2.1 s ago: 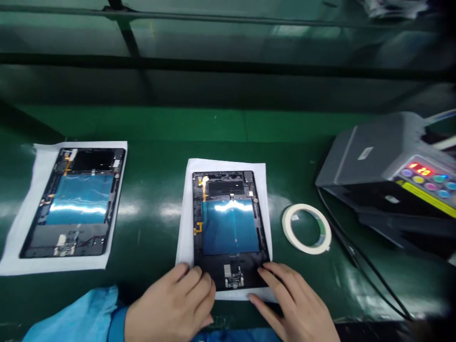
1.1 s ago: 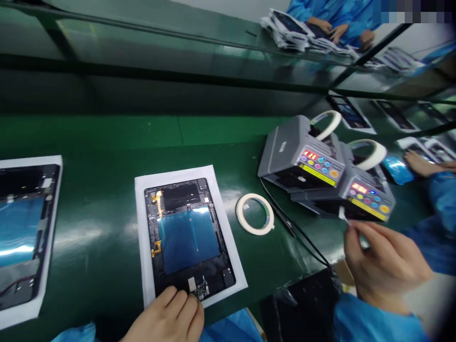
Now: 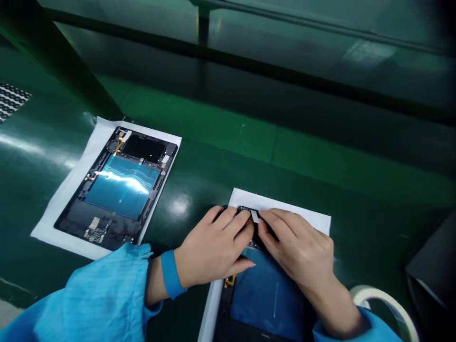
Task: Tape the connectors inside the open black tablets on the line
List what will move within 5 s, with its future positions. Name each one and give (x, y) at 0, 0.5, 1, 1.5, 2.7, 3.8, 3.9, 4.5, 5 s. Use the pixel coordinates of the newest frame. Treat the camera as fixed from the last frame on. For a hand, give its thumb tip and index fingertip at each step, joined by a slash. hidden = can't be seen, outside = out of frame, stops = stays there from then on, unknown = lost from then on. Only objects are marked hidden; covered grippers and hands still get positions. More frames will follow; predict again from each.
small strip of white tape: (255, 217) (253, 215) (260, 215) (267, 214) stops
small strip of white tape: hidden hidden hidden hidden outside outside outside (325, 269) (322, 273)
left hand: (253, 264)/(252, 225) (252, 264)/(251, 227) (250, 264)/(250, 227) (254, 248)/(256, 216) (257, 251)/(257, 217) (255, 249)/(257, 217) (254, 248)/(256, 217) (315, 267)/(303, 262) (319, 254)/(304, 255)
right hand: (263, 220)/(262, 214) (260, 220)/(259, 214) (262, 227)/(253, 213) (398, 316)/(420, 306) outside outside outside (330, 274)/(319, 249) (329, 276)/(316, 248)

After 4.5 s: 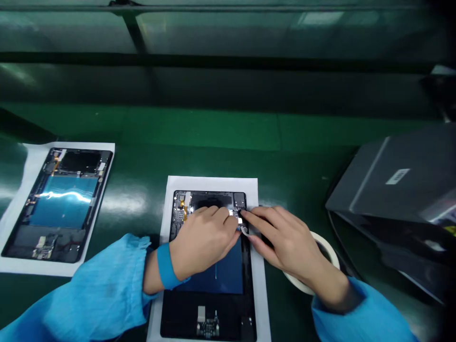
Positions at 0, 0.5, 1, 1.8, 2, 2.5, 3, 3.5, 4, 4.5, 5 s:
small strip of white tape: (244, 230) (241, 233) (240, 235) (241, 235) (238, 235) (237, 238) (246, 212) (241, 211) (241, 211) (240, 211) hidden
left hand: (237, 230)/(230, 229) (238, 218)/(232, 223) (236, 218)/(230, 223) stops
right hand: (250, 233)/(243, 215) (248, 235)/(242, 214) (247, 236)/(243, 216) (248, 236)/(243, 220) (245, 236)/(243, 219) (244, 239)/(241, 220) (250, 218)/(249, 210) (249, 218)/(249, 211) (249, 217)/(248, 210) (248, 216)/(246, 209) (243, 223)/(241, 215)

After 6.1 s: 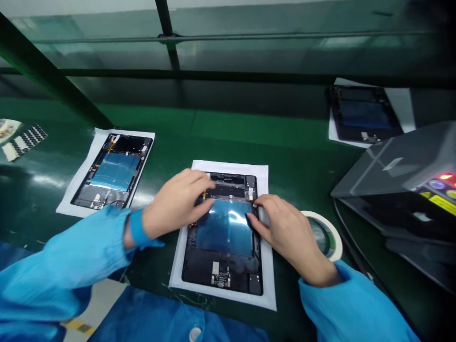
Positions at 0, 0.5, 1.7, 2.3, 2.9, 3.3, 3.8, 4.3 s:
open black tablet on white sheet: (225, 228) (225, 228) (225, 228) (127, 193) (107, 174) stops
open black tablet on white sheet: (363, 113) (363, 113) (363, 113) (363, 113) (363, 113) (308, 103) (274, 129) (207, 225)
left hand: (212, 199)/(215, 190) (246, 193)/(252, 181) (174, 210)/(183, 205) (96, 181)/(110, 185) (222, 169)/(221, 160) (300, 141)/(299, 138) (252, 174)/(250, 178) (201, 279)/(201, 276)
right hand: (252, 214)/(255, 205) (255, 212)/(260, 214) (255, 214)/(258, 215) (244, 237)/(246, 211) (240, 215)/(240, 203) (242, 212)/(236, 199) (266, 212)/(259, 202) (244, 188)/(249, 172)

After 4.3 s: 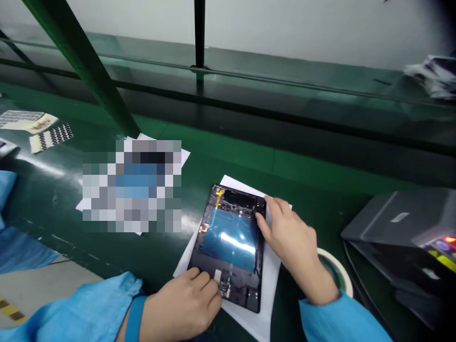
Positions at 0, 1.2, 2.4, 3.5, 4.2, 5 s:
open black tablet on white sheet: (229, 244) (234, 244) (243, 239) stops
small strip of white tape: hidden hidden outside (239, 185) (236, 184) hidden
left hand: (215, 300)/(213, 297) (233, 206)/(232, 199) (227, 172)/(221, 175) (230, 209)/(234, 195) (232, 205)/(235, 194) (230, 202)/(234, 191)
right hand: (263, 213)/(267, 199) (275, 206)/(266, 190) outside (243, 188)/(243, 185) (242, 191)/(241, 188) (242, 200)/(237, 188)

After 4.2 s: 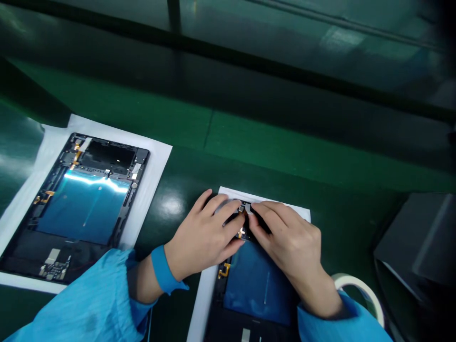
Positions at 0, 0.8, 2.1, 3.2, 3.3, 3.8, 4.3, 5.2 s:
small strip of white tape: hidden hidden outside hidden hidden (308, 258) (305, 263) (307, 250)
left hand: (243, 239)/(245, 218) (239, 234)/(243, 213) (245, 231)/(249, 207) (300, 270)/(301, 249) (298, 270)/(300, 250) (303, 264)/(301, 241) (305, 262)/(297, 240) (299, 259)/(288, 244)
right hand: (256, 214)/(254, 208) (256, 225)/(246, 206) outside (320, 262)/(304, 236) (321, 262)/(305, 237) (319, 261)/(306, 239) (316, 266)/(304, 240) (317, 260)/(312, 242)

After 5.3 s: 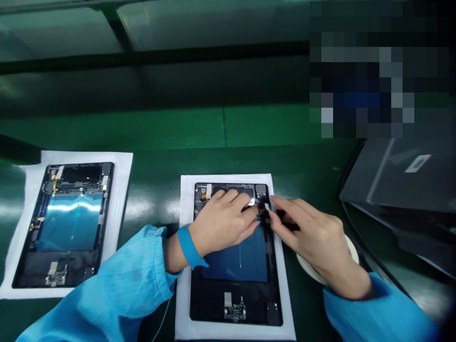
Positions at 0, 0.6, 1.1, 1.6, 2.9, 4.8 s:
open black tablet on white sheet: (358, 99) (358, 99) (358, 99) (358, 99) (358, 99) (228, 110)
small strip of white tape: (267, 206) (263, 203) (265, 203) (264, 202) (112, 179) (112, 179)
left hand: (258, 223)/(250, 214) (258, 221)/(250, 214) (257, 221)/(250, 214) (257, 220)/(250, 215) (229, 238)/(233, 218) outside/(4, 216)
right hand: (274, 213)/(271, 200) (270, 208)/(269, 200) (271, 208)/(270, 202) (270, 208)/(270, 202) (268, 230)/(269, 203) (251, 153)/(258, 143)

